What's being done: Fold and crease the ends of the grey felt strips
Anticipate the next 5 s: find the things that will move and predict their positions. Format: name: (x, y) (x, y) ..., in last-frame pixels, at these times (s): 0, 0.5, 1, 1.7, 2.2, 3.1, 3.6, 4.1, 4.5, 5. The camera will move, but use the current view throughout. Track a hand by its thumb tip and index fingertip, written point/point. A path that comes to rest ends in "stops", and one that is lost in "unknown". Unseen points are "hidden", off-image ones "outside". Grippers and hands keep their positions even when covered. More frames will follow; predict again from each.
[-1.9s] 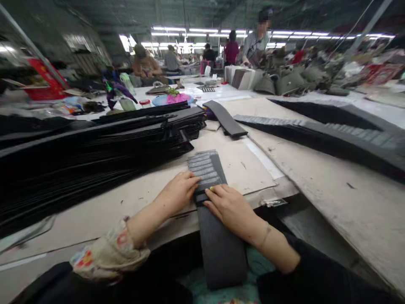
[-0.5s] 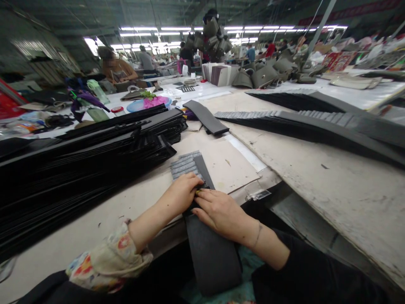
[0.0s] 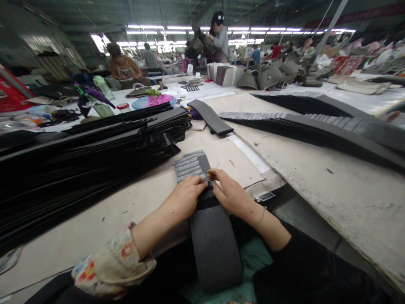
left hand: (199, 191)/(210, 189) (193, 194)/(198, 186) (187, 198)/(191, 194) (175, 196)/(181, 193) (184, 183)/(183, 186) (194, 186)/(205, 179) (198, 188)/(205, 189) (196, 188)/(203, 189) (185, 193)/(190, 186) (182, 196)/(189, 195)
right hand: (216, 184)/(208, 172) (204, 192)/(200, 186) (198, 194)/(195, 194) (189, 202)/(191, 198) (191, 201)/(193, 198) (195, 205)/(195, 203) (205, 195)/(202, 193) (210, 185)/(200, 173) (201, 190)/(195, 186) (197, 192)/(193, 194)

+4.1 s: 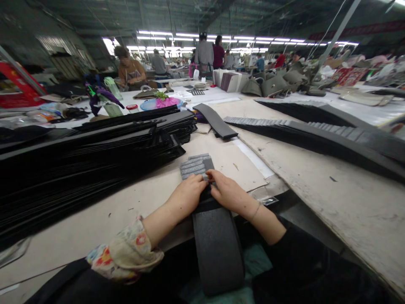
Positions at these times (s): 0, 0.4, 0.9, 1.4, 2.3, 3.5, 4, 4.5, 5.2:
left hand: (201, 189)/(208, 190) (190, 193)/(196, 187) (188, 195)/(194, 195) (179, 201)/(186, 199) (202, 184)/(205, 173) (198, 190)/(203, 186) (195, 194)/(193, 186) (190, 197)/(191, 192) (181, 200)/(186, 198)
right hand: (215, 186)/(206, 175) (206, 191)/(201, 187) (202, 193)/(198, 194) (196, 197)/(195, 194) (197, 202)/(200, 200) (203, 197)/(205, 200) (199, 194)/(194, 183) (198, 194)/(197, 190) (198, 194)/(191, 191)

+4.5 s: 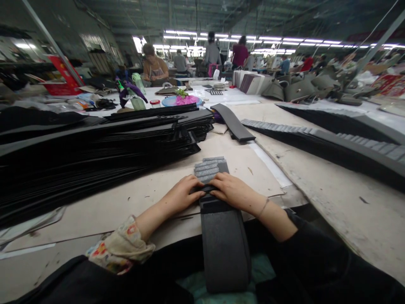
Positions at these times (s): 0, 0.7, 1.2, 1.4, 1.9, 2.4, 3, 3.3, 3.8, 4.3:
left hand: (203, 193)/(205, 189) (194, 195)/(199, 194) (199, 181)/(199, 185) (202, 177)/(200, 180) (217, 178)/(216, 171) (212, 180)/(222, 176) (216, 184)/(221, 184) (218, 184)/(218, 186) (203, 188)/(205, 180) (203, 189)/(207, 184)
right hand: (211, 192)/(211, 188) (212, 192)/(205, 188) (213, 193)/(207, 188) (213, 193)/(210, 190) (213, 194)/(212, 195) (215, 193)/(214, 196) (225, 185)/(222, 182) (223, 184)/(220, 172) (213, 184)/(213, 179) (211, 184)/(210, 186)

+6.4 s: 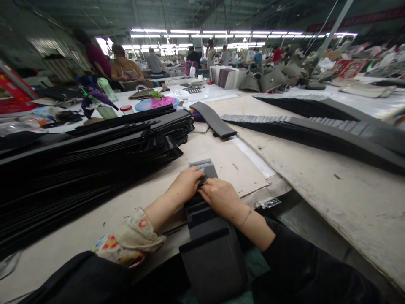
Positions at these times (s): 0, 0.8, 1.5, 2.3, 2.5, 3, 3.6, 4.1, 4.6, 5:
left hand: (200, 181)/(206, 179) (199, 183)/(205, 183) (189, 192)/(188, 186) (179, 182)/(182, 181) (182, 180)/(180, 181) (196, 178)/(198, 169) (197, 178)/(203, 173) (197, 180)/(204, 178) (187, 184)/(188, 176) (187, 186)/(189, 180)
right hand: (201, 191)/(205, 194) (207, 182)/(202, 173) (192, 187)/(189, 184) (192, 186)/(197, 187) (193, 186)/(197, 188) (198, 187)/(195, 188) (202, 183)/(204, 165) (201, 184)/(200, 165) (195, 183)/(196, 174) (193, 183)/(190, 178)

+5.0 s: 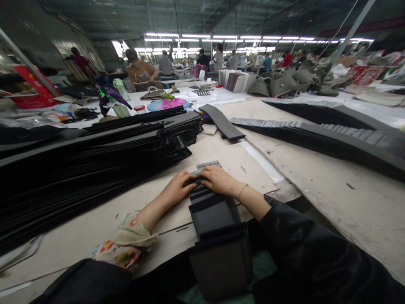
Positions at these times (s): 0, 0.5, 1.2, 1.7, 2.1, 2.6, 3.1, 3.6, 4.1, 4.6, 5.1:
left hand: (196, 185)/(198, 179) (189, 191)/(192, 184) (202, 173)/(197, 172) (202, 181)/(200, 178) (209, 178)/(207, 176) (209, 182)/(211, 176) (211, 181)/(215, 179) (209, 182)/(213, 183) (197, 189)/(200, 182) (197, 189)/(202, 188) (190, 192)/(196, 192)
right hand: (202, 182)/(198, 177) (203, 179)/(204, 182) (204, 179)/(210, 168) (210, 184)/(210, 181) (210, 185)/(213, 177) (214, 186)/(217, 188) (215, 186)/(216, 186) (216, 184)/(213, 168) (207, 186)/(206, 177) (205, 187)/(203, 184) (208, 185)/(211, 188)

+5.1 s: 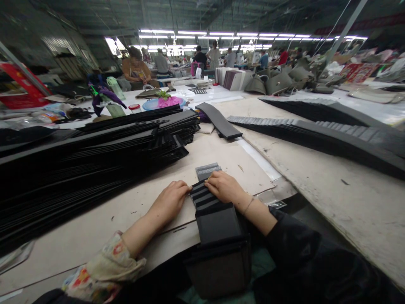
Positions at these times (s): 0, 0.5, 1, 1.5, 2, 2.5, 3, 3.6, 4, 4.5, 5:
left hand: (187, 192)/(193, 192) (205, 174)/(207, 175) (215, 176)/(218, 171) (215, 175)/(222, 174) (215, 175)/(218, 177) (204, 179)/(206, 173) (204, 179)/(205, 180) (201, 169)/(202, 164) (211, 170)/(214, 167) (213, 171)/(217, 171) (212, 172)/(218, 170)
right hand: (205, 185)/(208, 187) (206, 185)/(208, 187) (210, 185)/(208, 187) (221, 185)/(224, 179) (221, 178)/(219, 167) (215, 177)/(212, 171) (211, 182)/(207, 179) (216, 184)/(211, 179) (215, 184)/(211, 178) (215, 184)/(211, 178) (217, 174)/(214, 160)

